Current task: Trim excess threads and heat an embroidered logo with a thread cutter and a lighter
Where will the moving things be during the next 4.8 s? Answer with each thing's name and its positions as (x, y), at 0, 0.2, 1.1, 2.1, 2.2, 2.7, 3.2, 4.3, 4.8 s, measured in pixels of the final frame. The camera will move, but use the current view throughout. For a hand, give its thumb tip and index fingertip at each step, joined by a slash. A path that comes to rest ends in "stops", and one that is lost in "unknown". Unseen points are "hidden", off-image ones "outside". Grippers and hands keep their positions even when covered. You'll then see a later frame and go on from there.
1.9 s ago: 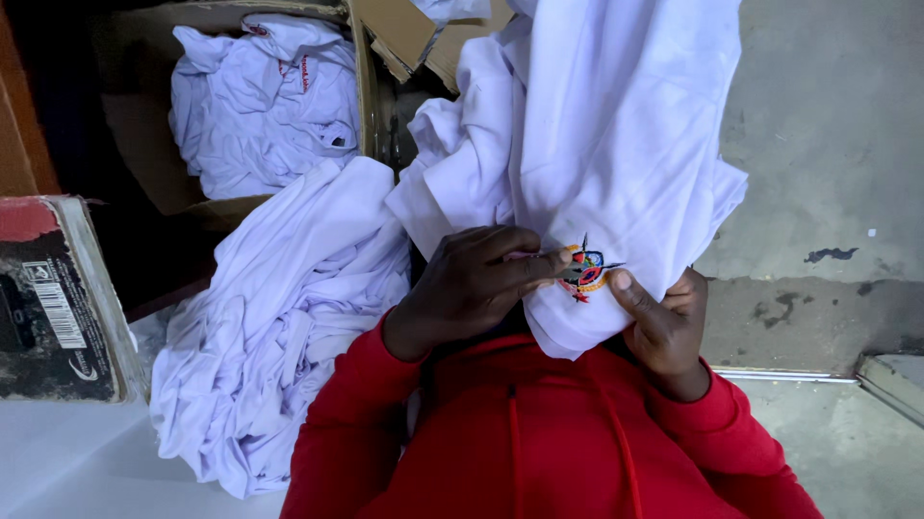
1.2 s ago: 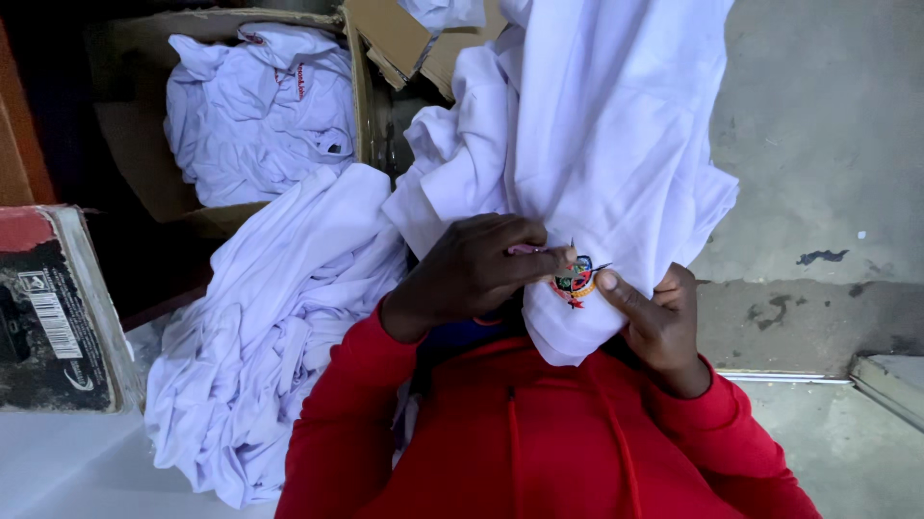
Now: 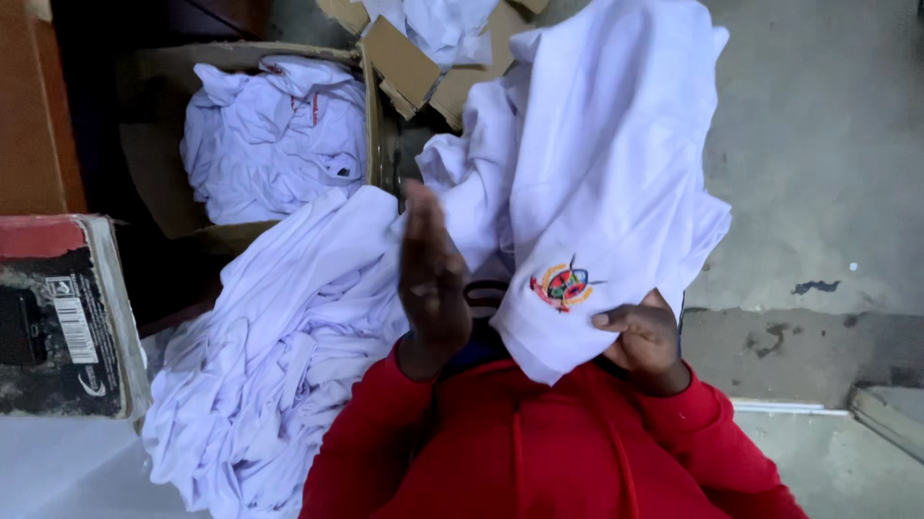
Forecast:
white shirt with embroidered logo: (592, 187) (592, 164) (597, 177) (601, 186) (600, 186) (602, 187) (602, 187) (560, 176) (559, 165)
pink thread cutter: hidden hidden (514, 288) (544, 311) (546, 312) (551, 310) (553, 305) (233, 242) (129, 254)
left hand: (450, 264)/(429, 198) (567, 303)/(599, 270) (518, 296)/(515, 231) (552, 317)/(555, 280) (554, 318)/(560, 285) (557, 316)/(565, 283) (555, 309)/(566, 282) (252, 210)/(200, 189) (37, 250)/(22, 235)
right hand: (600, 319)/(595, 263) (608, 304)/(604, 261) (629, 301)/(632, 230) (611, 260)/(617, 237) (614, 260)/(620, 240) (613, 260)/(618, 240) (612, 260)/(619, 240) (608, 279)/(623, 232) (592, 268)/(625, 214)

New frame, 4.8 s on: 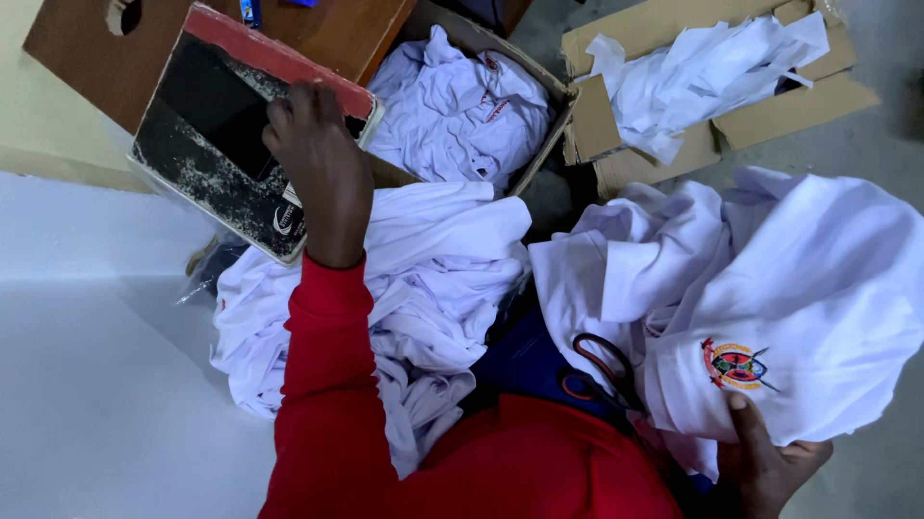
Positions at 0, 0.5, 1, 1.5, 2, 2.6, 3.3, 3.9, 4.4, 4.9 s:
white shirt with embroidered logo: (751, 296) (754, 299) (763, 301) (782, 309) (784, 308) (786, 305) (785, 300) (766, 301) stops
pink thread cutter: (406, 162) (322, 123) stops
blue lighter: (248, 12) outside outside (703, 306) (717, 363) hidden hidden hidden hidden hidden
right hand: (735, 393)/(785, 367) (731, 402)/(761, 376) (739, 388)/(732, 380) (779, 406)/(775, 382) (773, 415)/(769, 390) (775, 406)/(758, 387) (775, 405)/(757, 386) (769, 417)/(760, 393) stops

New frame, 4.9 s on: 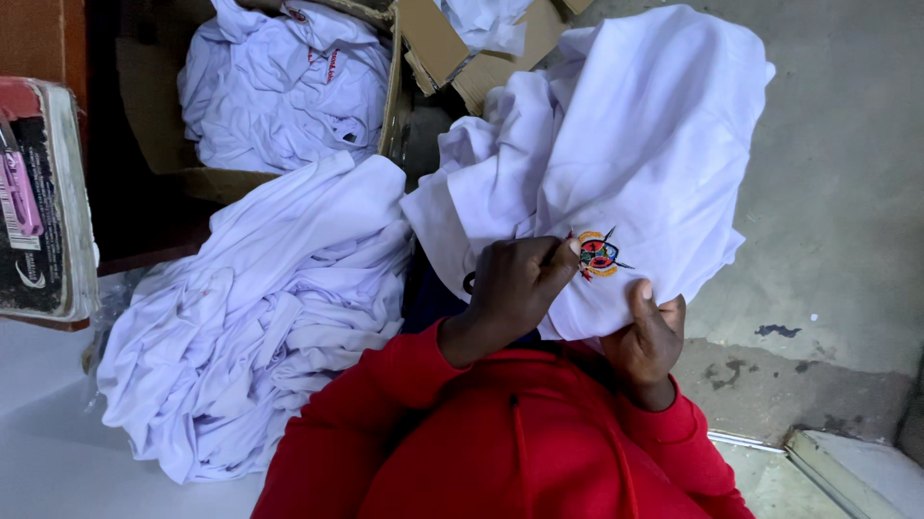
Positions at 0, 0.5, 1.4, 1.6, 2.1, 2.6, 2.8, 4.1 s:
left hand: (573, 237)/(554, 277) (577, 252)/(551, 288) (553, 223)/(541, 269) (554, 221)/(539, 268) (563, 227)/(540, 270) (583, 228)/(557, 266) (596, 238)/(565, 274) (602, 311)/(613, 315)
right hand: (648, 281)/(635, 259) (652, 289)/(639, 270) (654, 298)/(652, 280) (649, 293)/(646, 273) (652, 296)/(649, 275) (632, 287)/(617, 255) (630, 287)/(616, 260) (640, 275)/(626, 253)

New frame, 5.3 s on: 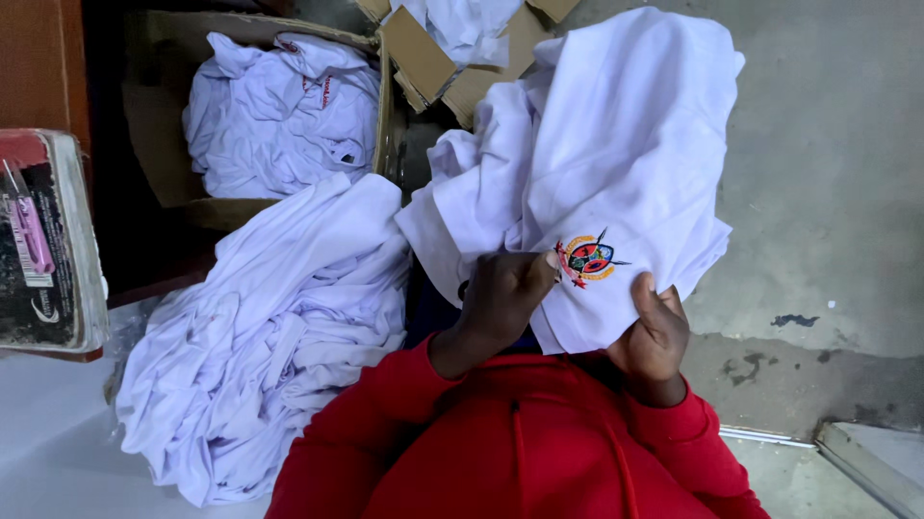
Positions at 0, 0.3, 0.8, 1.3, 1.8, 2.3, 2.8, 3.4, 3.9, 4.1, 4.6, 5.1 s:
white shirt with embroidered logo: (595, 179) (595, 178) (592, 174) (587, 178) (570, 182) (577, 186) (585, 188) (598, 192) stops
pink thread cutter: (29, 225) (29, 225) (29, 225) (29, 225) (29, 225) (8, 196) (497, 299) (541, 303) (543, 304) (545, 304) (551, 293) (549, 294)
blue lighter: hidden hidden hidden (519, 339) (42, 258) (27, 307) stops
left hand: (553, 241)/(528, 300) (560, 253)/(535, 295) (560, 252)/(540, 294) (537, 347)/(546, 354) (61, 265)/outside (77, 212)/(12, 199) (509, 303)/(514, 264) (545, 316)/(553, 273) (547, 314)/(555, 268) (552, 315)/(559, 270) (550, 303)/(564, 269) (549, 304)/(558, 268)
right hand: (643, 272)/(623, 236) (644, 274)/(627, 240) (642, 276)/(626, 244) (639, 260)/(612, 235) (594, 278)/(606, 228) (564, 285)/(572, 251) (578, 272)/(585, 255) (588, 273)/(592, 261) stops

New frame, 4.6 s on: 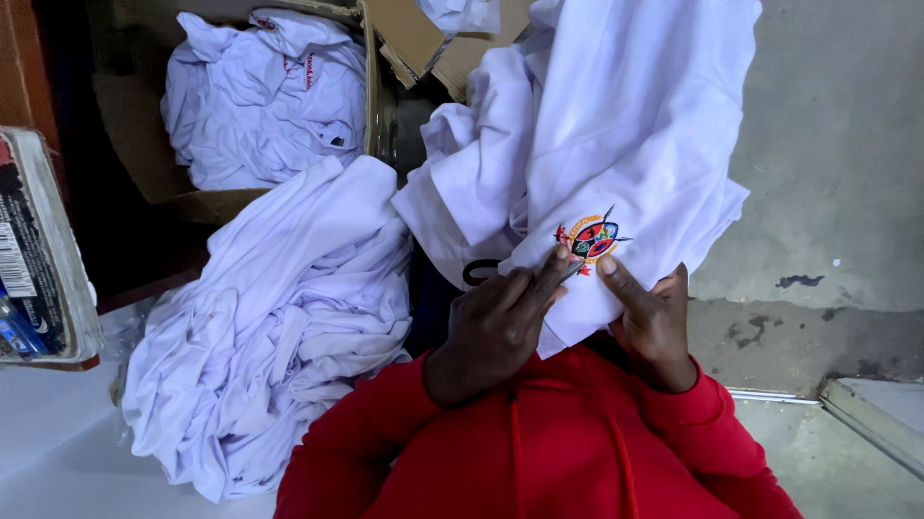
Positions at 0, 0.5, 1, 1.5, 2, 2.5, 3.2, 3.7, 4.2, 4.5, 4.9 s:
pink thread cutter: (562, 274) (561, 275) (563, 272) (563, 267) (564, 265) hidden hidden (586, 281) (591, 275) (591, 272) (582, 280)
left hand: (561, 284)/(575, 248) (560, 285)/(569, 247) (556, 286)/(568, 248) (560, 282)/(565, 245) (561, 278)/(572, 244) (558, 357)/(595, 362) (496, 219)/(506, 171) (576, 289)/(596, 250) (588, 287)/(597, 246) (583, 283)/(600, 252) (568, 289)/(588, 254)
right hand: (599, 257)/(608, 238) (596, 253)/(605, 235) (600, 256)/(608, 241) (595, 255)/(603, 237) (603, 253)/(606, 237) (592, 273)/(590, 243) (594, 289)/(598, 250) (615, 314)/(610, 272) (616, 296)/(611, 279) (611, 296)/(609, 284) (610, 297)/(612, 257)

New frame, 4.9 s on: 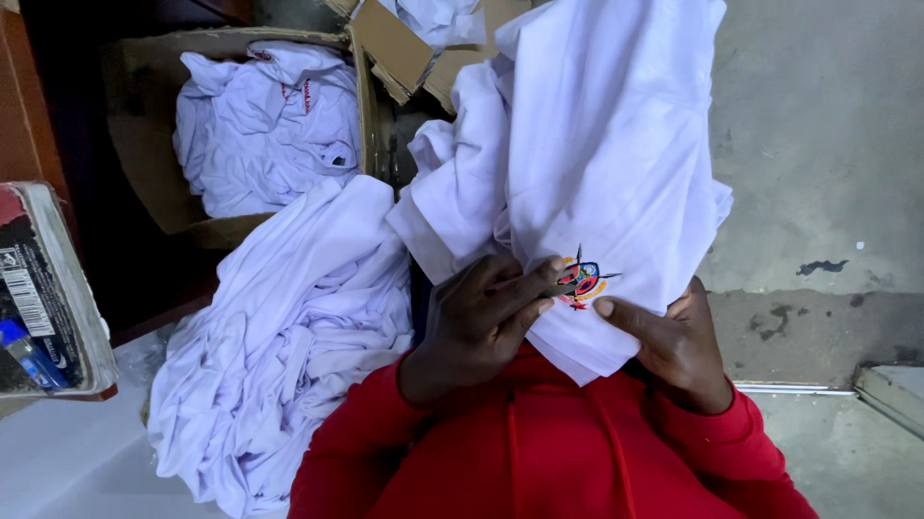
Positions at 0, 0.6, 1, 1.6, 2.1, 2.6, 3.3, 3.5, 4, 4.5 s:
left hand: (545, 297)/(561, 261) (544, 299)/(563, 262) (543, 292)/(565, 262) (544, 305)/(562, 272) (552, 306)/(571, 268) (547, 298)/(573, 280) (551, 295)/(559, 266) (552, 290)/(563, 263) (550, 316)/(559, 285) (541, 306)/(561, 283)
right hand: (590, 301)/(589, 262) (592, 302)/(588, 276) (591, 298)/(591, 253) (596, 301)/(598, 260) (598, 298)/(599, 264) (597, 293)/(599, 260) (592, 297)/(598, 265) (595, 296)/(601, 268) (600, 283)/(612, 247) (597, 288)/(608, 249)

